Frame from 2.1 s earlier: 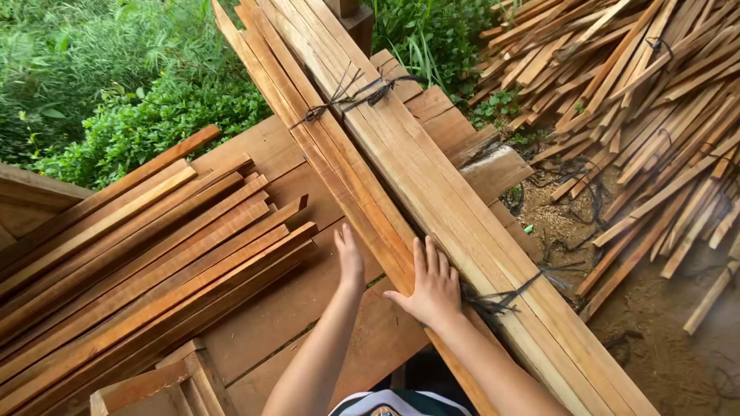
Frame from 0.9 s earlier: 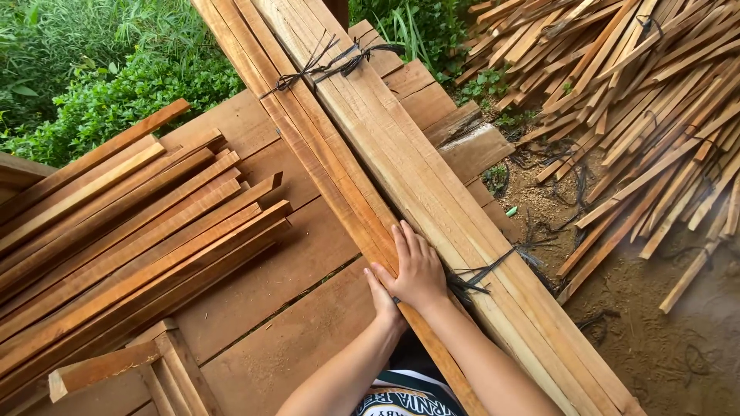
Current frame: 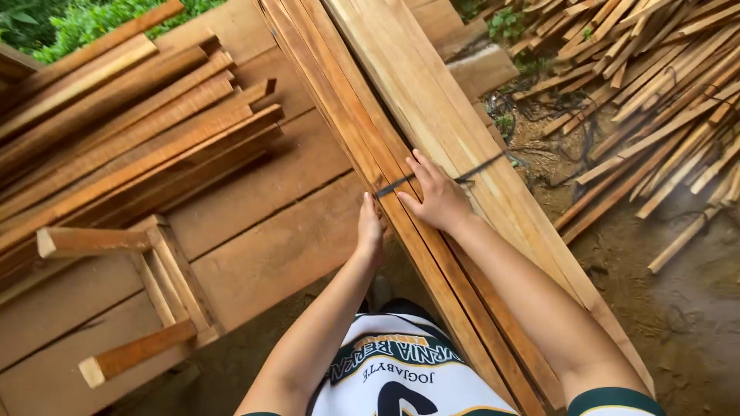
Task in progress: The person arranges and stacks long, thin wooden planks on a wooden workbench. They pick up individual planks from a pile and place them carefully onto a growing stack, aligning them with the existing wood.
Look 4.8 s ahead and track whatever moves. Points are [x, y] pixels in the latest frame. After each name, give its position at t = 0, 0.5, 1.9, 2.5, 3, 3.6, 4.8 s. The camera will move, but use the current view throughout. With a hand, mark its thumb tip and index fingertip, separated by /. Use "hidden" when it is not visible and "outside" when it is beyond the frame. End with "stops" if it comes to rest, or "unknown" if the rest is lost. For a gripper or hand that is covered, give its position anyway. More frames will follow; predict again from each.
tied bundle of reddish planks: [368, 133] [358, 88] stops
orange-brown wooden plank: [98, 158] [98, 158] [98, 158] [98, 158] [98, 158] [98, 158] [67, 262]
left hand: [369, 184]/[375, 191] [393, 230]/[378, 214] [38, 311]/[24, 296] outside outside [27, 244]/[13, 233] outside
right hand: [400, 197]/[409, 160] [423, 224]/[425, 194] [56, 290]/[47, 268] [1, 307]/[6, 283] [1, 309]/[8, 288] [63, 219]/[69, 199] outside

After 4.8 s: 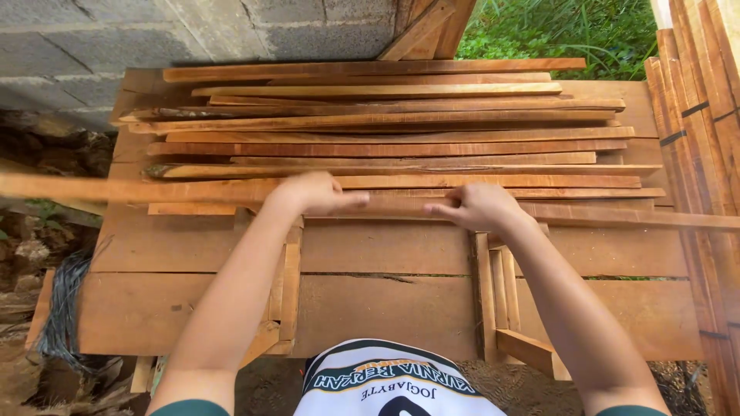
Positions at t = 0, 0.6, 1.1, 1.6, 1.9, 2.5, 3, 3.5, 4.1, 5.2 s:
orange-brown wooden plank: [387, 206] [384, 250] [384, 255] [384, 301] [383, 311] stops
left hand: [365, 198]/[338, 212] [358, 259]/[350, 247] [361, 264]/[354, 253] [359, 311]/[352, 294] [360, 320]/[353, 304] [360, 319]/[352, 307] [355, 326]/[348, 311] [357, 322]/[355, 305] [357, 318]/[352, 304] [359, 309]/[353, 309]
right hand: [428, 210]/[457, 220] [412, 262]/[418, 248] [414, 265]/[417, 253] [413, 310]/[416, 296] [415, 321]/[418, 307] [409, 320]/[418, 308] [403, 326]/[416, 310] [409, 319]/[417, 307] stops

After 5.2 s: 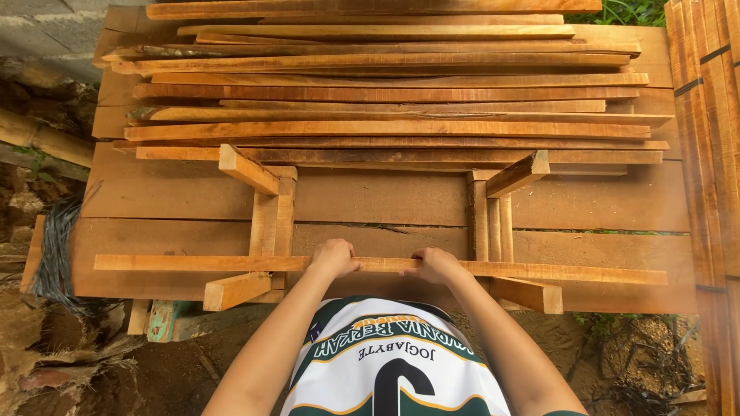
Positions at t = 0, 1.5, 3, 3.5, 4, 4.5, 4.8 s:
slightly bowed orange plank: [387, 128] [384, 127] [384, 227] [387, 254] stops
left hand: [357, 263]/[351, 262] [342, 134]/[342, 115] [362, 222]/[354, 224] [364, 264]/[353, 250] [366, 269]/[352, 250] [367, 267]/[356, 246] [367, 278]/[354, 246]
right hand: [404, 273]/[415, 265] [437, 142]/[445, 117] [405, 227]/[421, 230] [405, 256]/[423, 257] [410, 257]/[425, 252] [411, 258]/[422, 244] [404, 265]/[420, 248]

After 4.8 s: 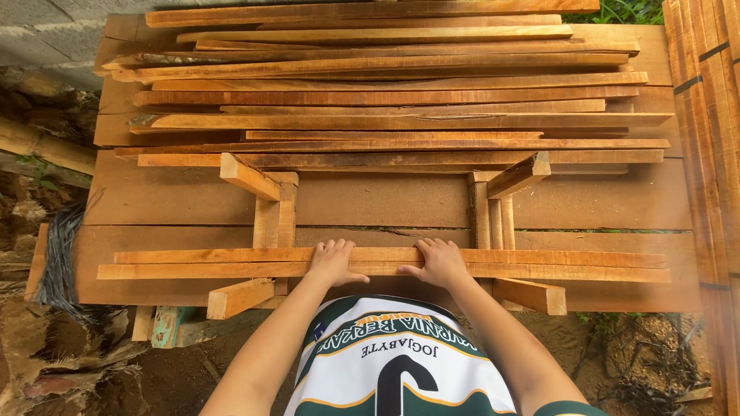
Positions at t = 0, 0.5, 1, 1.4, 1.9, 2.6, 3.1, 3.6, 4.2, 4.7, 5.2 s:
orange-brown wooden plank: [384, 268] [384, 268] [384, 268] [384, 268] [376, 264] [373, 257] [384, 258] stops
tan plank with tapered end: [372, 62] [372, 62] [372, 62] [372, 62] [372, 62] [372, 62] [372, 62] [372, 62] [372, 62] [378, 73] [397, 75]
left hand: [366, 280]/[353, 248] [363, 278]/[353, 248] [364, 279]/[353, 247] [365, 280]/[350, 252] [360, 287]/[351, 255] [368, 285]/[349, 255] [364, 248]/[357, 241] [355, 152]/[343, 135] [349, 93]/[336, 71] [334, 87]/[335, 73] [339, 90]/[344, 71]
right hand: [403, 267]/[418, 249] [401, 278]/[421, 253] [399, 278]/[420, 254] [396, 273]/[420, 256] [403, 255]/[418, 258] [402, 249]/[419, 258] [409, 221]/[417, 212] [408, 157]/[420, 137] [422, 87]/[438, 59] [433, 85]/[438, 72] [463, 96]/[465, 75]

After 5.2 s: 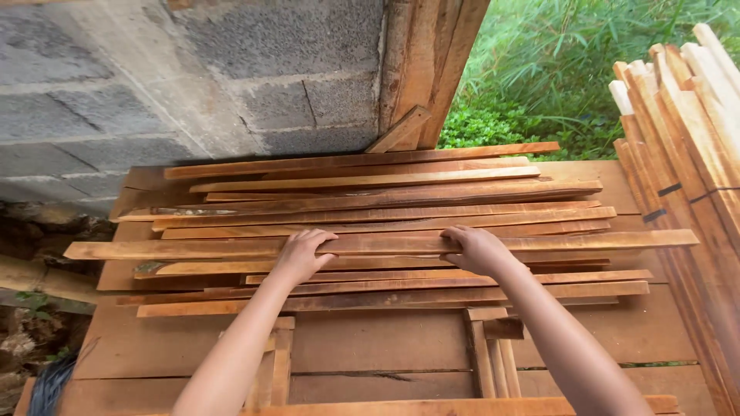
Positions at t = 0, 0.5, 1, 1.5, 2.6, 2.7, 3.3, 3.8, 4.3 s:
tan plank with tapered end: [384, 244] [395, 354] [378, 347] [371, 344] [375, 382] stops
left hand: [332, 257]/[335, 238] [339, 370]/[339, 344] [338, 362]/[340, 339] [335, 357]/[336, 337] [354, 406]/[340, 366] [354, 405]/[340, 366] [352, 406]/[333, 370] stops
right hand: [447, 259]/[446, 237] [474, 361]/[477, 341] [439, 358]/[441, 339] [425, 354]/[423, 333] [417, 378]/[425, 365] [418, 377]/[425, 365] [417, 386]/[429, 368] [416, 383]/[430, 373] [412, 384]/[420, 365]

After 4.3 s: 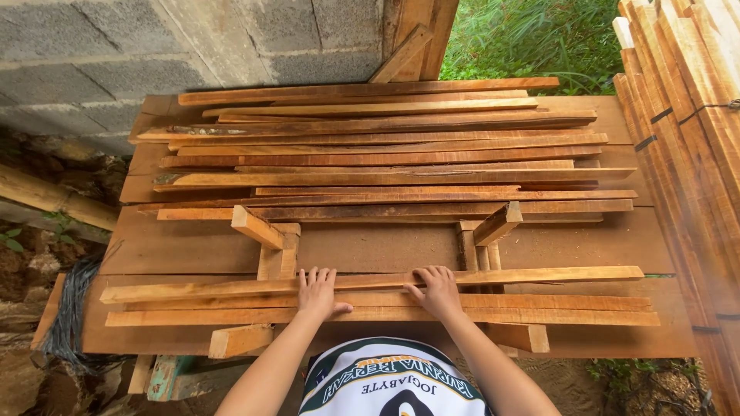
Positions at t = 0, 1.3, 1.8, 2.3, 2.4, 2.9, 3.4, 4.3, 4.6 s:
reddish-brown wooden plank: [370, 89] [370, 89] [370, 89] [370, 89] [370, 89] [367, 80] [361, 96] [365, 151] [376, 158]
pale yellow wooden plank: [372, 107] [372, 107] [372, 107] [372, 107] [372, 107] [372, 107] [372, 107] [370, 144] [373, 168]
left hand: [351, 309]/[334, 272] [351, 303]/[335, 274] [353, 305]/[335, 276] [355, 261]/[341, 265] [356, 224]/[352, 226] [328, 99]/[320, 90] [328, 99]/[324, 92] [324, 142]/[324, 136] [341, 129]/[337, 118]
right hand: [407, 288]/[415, 273] [402, 289]/[415, 279] [402, 292]/[415, 282] [392, 232]/[397, 230] [392, 202]/[396, 199] [408, 94]/[417, 81] [412, 92]/[417, 81] [427, 142]/[431, 136] [411, 132]/[416, 115]

